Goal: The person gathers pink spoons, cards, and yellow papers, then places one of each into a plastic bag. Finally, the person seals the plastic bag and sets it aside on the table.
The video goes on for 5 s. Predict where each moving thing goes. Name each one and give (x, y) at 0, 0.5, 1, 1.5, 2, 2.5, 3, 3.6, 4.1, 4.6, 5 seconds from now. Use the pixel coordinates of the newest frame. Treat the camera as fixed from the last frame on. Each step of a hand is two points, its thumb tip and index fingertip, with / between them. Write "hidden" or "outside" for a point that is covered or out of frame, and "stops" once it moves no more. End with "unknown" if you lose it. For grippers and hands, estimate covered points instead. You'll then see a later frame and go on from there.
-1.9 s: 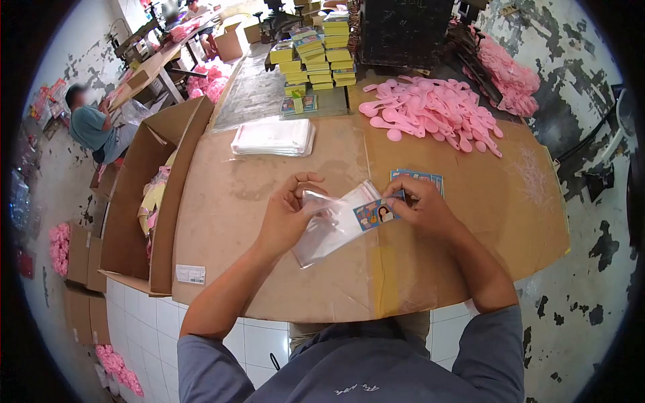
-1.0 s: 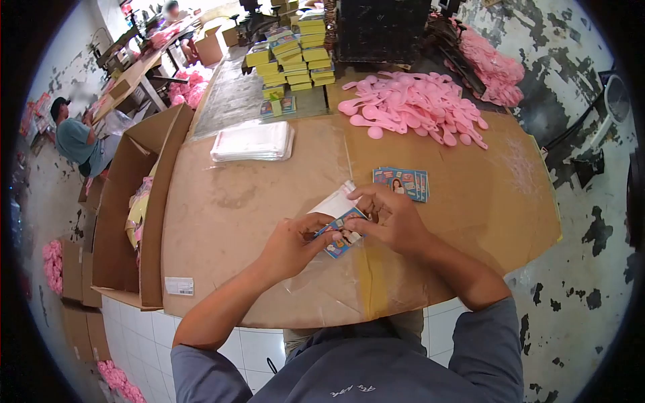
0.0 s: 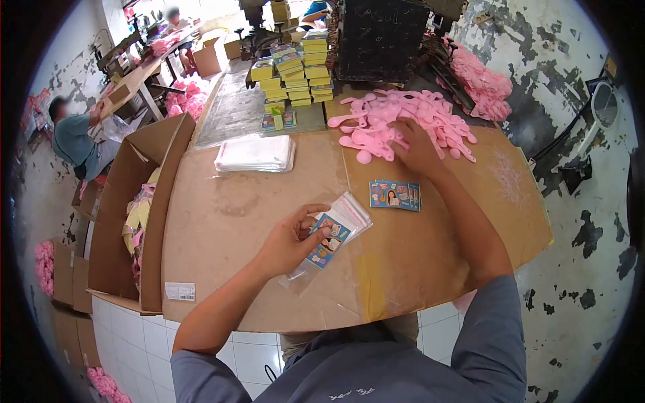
clear plastic bag: (319, 252) (321, 243) (324, 239) (337, 246) (331, 260) (350, 217) (334, 240) (326, 254) (318, 231) (324, 234) (337, 236)
blue printed card with yellow back: (326, 241) (328, 236) (325, 239) (333, 253) (332, 270) (334, 262) (337, 253) (325, 262) (317, 245) (324, 245) (337, 240)
pink plastic spoon: hidden (404, 149) (361, 209) (351, 233) (332, 257) (357, 221) hidden hidden (322, 221) (329, 223) (342, 218)
left hand: (328, 230)/(328, 211) (324, 224)/(327, 209) (324, 228)/(329, 214) (336, 241)/(340, 222) (334, 243)/(341, 222) (341, 258)/(343, 215) (328, 234)/(334, 216) (324, 237)/(325, 211) (308, 214)/(311, 198) (312, 210)/(318, 208) (321, 220)/(326, 211)
right hand: (391, 145)/(391, 126) (394, 160)/(387, 145) (374, 203)/(365, 201) (363, 228)/(341, 213) (352, 248)/(339, 242) (364, 213)/(358, 204) (340, 211)/(337, 199) (344, 198)/(346, 190) (515, 174)/(515, 158) (379, 219)/(374, 199) (351, 220)/(345, 212)

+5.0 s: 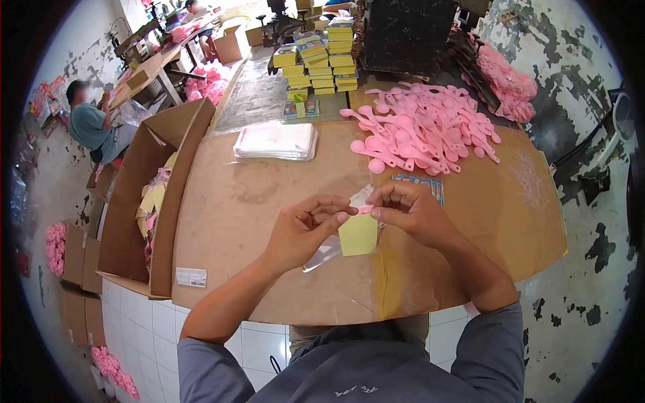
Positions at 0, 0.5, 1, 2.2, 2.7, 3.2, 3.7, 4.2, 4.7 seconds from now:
clear plastic bag: (358, 230) (356, 237) (362, 234) (362, 234) (357, 229) (331, 183) hidden hidden hidden
blue printed card with yellow back: (358, 235) (356, 240) (362, 235) (361, 234) (356, 228) (331, 181) hidden hidden hidden
pink plastic spoon: (364, 212) (361, 266) (371, 259) (370, 259) (366, 254) (346, 214) hidden hidden hidden
clear plastic bag: hidden hidden hidden hidden hidden (344, 229) (344, 229) (347, 224) (332, 211)
blue printed card with yellow back: (417, 187) (417, 187) (417, 187) (417, 187) (417, 187) (416, 189) (414, 190) (411, 187) (371, 236)
left hand: (343, 213)/(348, 204) (340, 213)/(347, 205) (341, 217)/(347, 207) (342, 216)/(342, 205) (336, 210)/(338, 196) (303, 191)/(308, 185) (329, 203)/(324, 187) (336, 208)/(334, 199) (321, 191)/(320, 186)
right hand: (373, 214)/(368, 206) (376, 213)/(369, 209) (376, 214)/(368, 209) (382, 212)/(379, 207) (375, 232)/(374, 199) (396, 194)/(394, 172) (426, 193)/(423, 176) (421, 189)/(420, 181) (383, 230)/(378, 223)

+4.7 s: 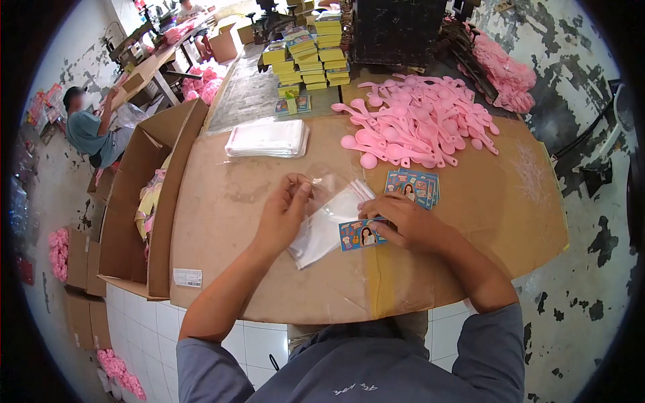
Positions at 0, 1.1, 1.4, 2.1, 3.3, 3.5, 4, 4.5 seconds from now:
clear plastic bag: (321, 210) (331, 240) (334, 241) (337, 240) (331, 229) (335, 227) (346, 233) (351, 230)
blue printed card with yellow back: (363, 234) (379, 199) (368, 224) (362, 207) (333, 227) (335, 227) (342, 241) hidden
pink plastic spoon: hidden hidden hidden hidden (389, 179) (384, 186) (359, 217) (350, 240)
left hand: (310, 188)/(310, 183) (343, 221)/(345, 211) (348, 229)/(349, 213) (346, 225)/(345, 198) (336, 212)/(337, 199) (338, 216)/(341, 202) (347, 225)/(351, 214) (341, 225)/(348, 204)
right hand: (375, 227)/(370, 219) (388, 195)/(387, 182) (373, 217)/(369, 199) (380, 202)/(381, 186) (422, 168)/(416, 164) (411, 174)/(403, 173) (389, 200)/(383, 191) (372, 227)/(364, 220)

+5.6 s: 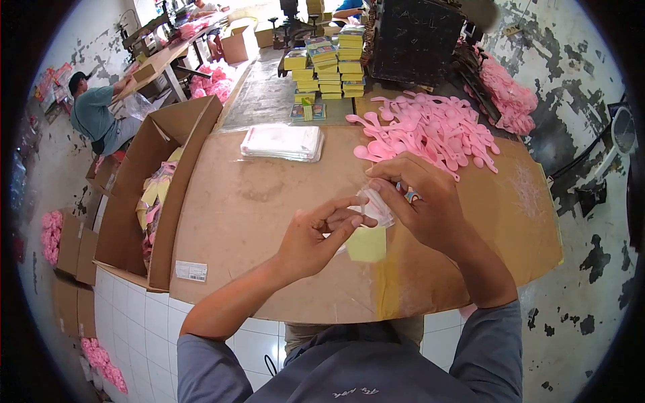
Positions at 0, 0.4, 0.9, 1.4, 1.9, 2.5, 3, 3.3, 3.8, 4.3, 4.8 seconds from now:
clear plastic bag: (368, 227) (355, 242) (351, 231) (354, 226) (357, 231) (366, 234) (366, 234) (362, 227) (220, 117) hidden hidden
blue printed card with yellow back: (366, 244) (354, 252) (351, 242) (354, 240) (356, 235) (366, 236) (365, 233) (361, 227) (215, 125) hidden hidden
pink plastic spoon: hidden hidden hidden (357, 263) (359, 259) (371, 259) (369, 260) (366, 250) (227, 103) hidden hidden
blue printed card with yellow back: (419, 195) (419, 195) (419, 195) (419, 195) (419, 195) (419, 195) (419, 195) (419, 195) (419, 195) (418, 196) (386, 232)
left hand: (357, 221)/(364, 200) (351, 223)/(350, 194) (344, 214)/(349, 192) (346, 206)/(353, 195) (346, 209)/(352, 200) (346, 215)/(355, 208) (344, 213)/(353, 207) (343, 206)/(351, 197) (215, 150)/(239, 133) (343, 215)/(338, 201) (340, 211)/(339, 198)
right hand: (378, 188)/(379, 176) (365, 211)/(364, 193) (483, 178)/(483, 180) (506, 179)/(505, 163) (375, 216)/(367, 204) (386, 211)/(377, 206) (384, 217)/(376, 207) (379, 233)/(371, 217) (422, 189)/(418, 173) (430, 195)/(426, 184) (398, 224)/(397, 218)

